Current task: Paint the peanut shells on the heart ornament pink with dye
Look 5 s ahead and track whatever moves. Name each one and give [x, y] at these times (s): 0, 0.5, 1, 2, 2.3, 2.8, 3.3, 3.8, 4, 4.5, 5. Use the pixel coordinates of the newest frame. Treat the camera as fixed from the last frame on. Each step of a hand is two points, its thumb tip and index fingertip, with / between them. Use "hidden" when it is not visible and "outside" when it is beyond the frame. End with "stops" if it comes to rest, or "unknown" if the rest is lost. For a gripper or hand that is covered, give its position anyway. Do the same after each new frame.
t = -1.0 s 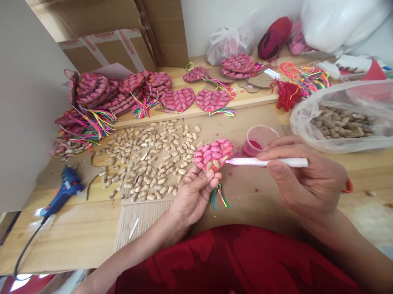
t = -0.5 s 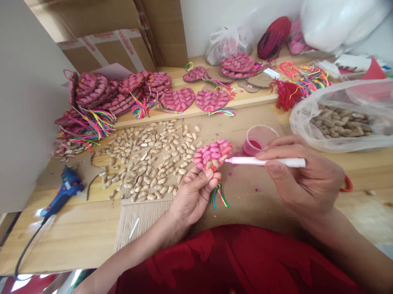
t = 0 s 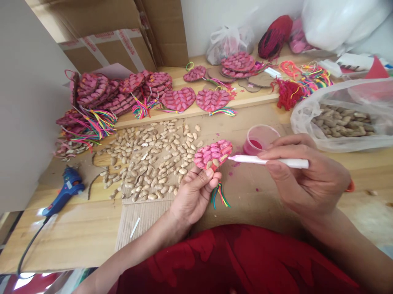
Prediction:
white dye pen: [268, 161] [263, 167] [263, 165] [261, 163] [265, 160] [260, 164] [278, 152] [272, 141] [273, 141] [289, 138] [268, 163]
right hand: [265, 164]/[261, 158] [260, 169]/[257, 162] [263, 166]/[260, 158] [264, 162]/[260, 157] [267, 162]/[260, 155] [264, 170]/[257, 163] [278, 155]/[273, 148] [268, 138]/[272, 136] [269, 137]/[273, 135] [279, 139]/[281, 135] [267, 168]/[265, 156]

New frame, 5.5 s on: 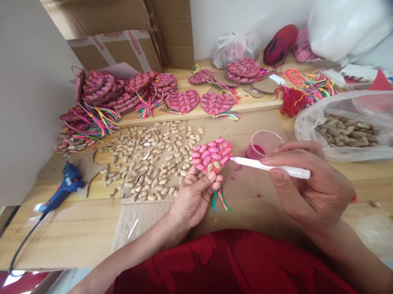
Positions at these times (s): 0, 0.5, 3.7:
pink peanut-shell heart ornament with tassel: [212, 154] [212, 155] [224, 165]
white dye pen: [270, 167] [270, 168] [321, 148]
left hand: [217, 173]/[208, 168] [218, 173]/[209, 168] [229, 183]/[222, 167]
right hand: [270, 171]/[267, 163] [266, 175]/[264, 167] [310, 149]/[321, 136]

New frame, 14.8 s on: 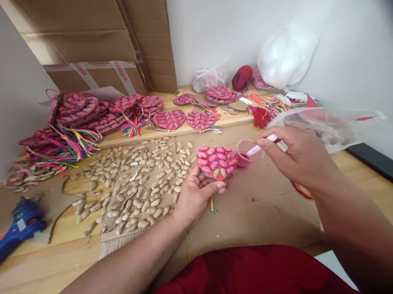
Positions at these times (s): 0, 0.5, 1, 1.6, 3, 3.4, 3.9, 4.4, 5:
pink peanut-shell heart ornament with tassel: [217, 162] [218, 161] [218, 160] [216, 159] [211, 157] [214, 157] stops
white dye pen: [261, 145] [270, 144] [282, 139] [280, 141] [245, 159] [247, 161] [246, 166] [249, 165] [247, 170]
left hand: [226, 183]/[216, 167] [226, 181]/[217, 164] [225, 179]/[215, 164] [225, 178]/[214, 162] [219, 178]/[210, 163] [221, 179]/[213, 163] stops
right hand: [258, 142]/[257, 144] [270, 140]/[270, 141] [279, 138]/[276, 136] [280, 137]/[278, 135] [246, 156]/[241, 155] [248, 160]/[242, 157] [244, 166]/[241, 163] [246, 169]/[243, 162] [244, 175]/[239, 170]

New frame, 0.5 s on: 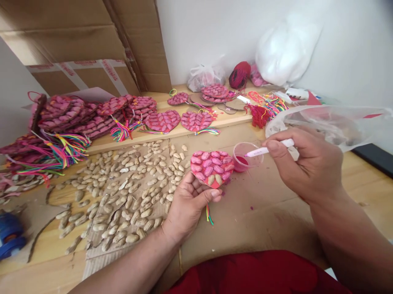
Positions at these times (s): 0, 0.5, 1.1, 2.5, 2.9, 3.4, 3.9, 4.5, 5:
pink peanut-shell heart ornament with tassel: [212, 167] [212, 167] [210, 166] [204, 163] [207, 163] stops
white dye pen: [269, 149] [283, 143] [281, 146] [240, 169] [242, 171] [242, 177] [245, 176] [243, 180] [241, 178]
left hand: [221, 191]/[211, 171] [219, 189]/[210, 171] [219, 187]/[208, 168] [213, 187]/[203, 170] [215, 188]/[206, 170] stops
right hand: [270, 145]/[269, 145] [279, 142]/[275, 140] [280, 142]/[278, 138] [241, 167]/[235, 165] [243, 170]/[237, 167] [239, 177]/[235, 174] [242, 180]/[238, 173] [239, 186]/[233, 182] [237, 186]/[232, 181]

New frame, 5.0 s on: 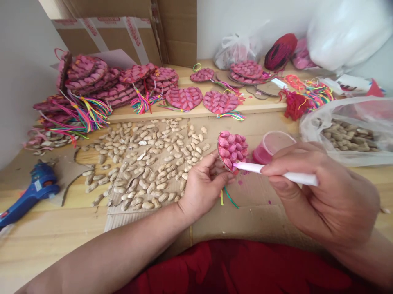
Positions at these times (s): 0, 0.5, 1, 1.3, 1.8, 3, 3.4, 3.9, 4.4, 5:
white dye pen: [276, 172] [275, 174] [277, 173] [275, 170] [277, 168] [278, 162] [280, 162] [284, 162] [284, 162] [280, 160]
right hand: [270, 180]/[268, 174] [270, 181]/[268, 177] [272, 180]/[270, 174] [270, 178]/[267, 171] [274, 173]/[271, 166] [276, 166]/[273, 159] [276, 166]/[275, 160] [279, 166]/[277, 160] [282, 166]/[280, 160] [277, 166]/[275, 159]

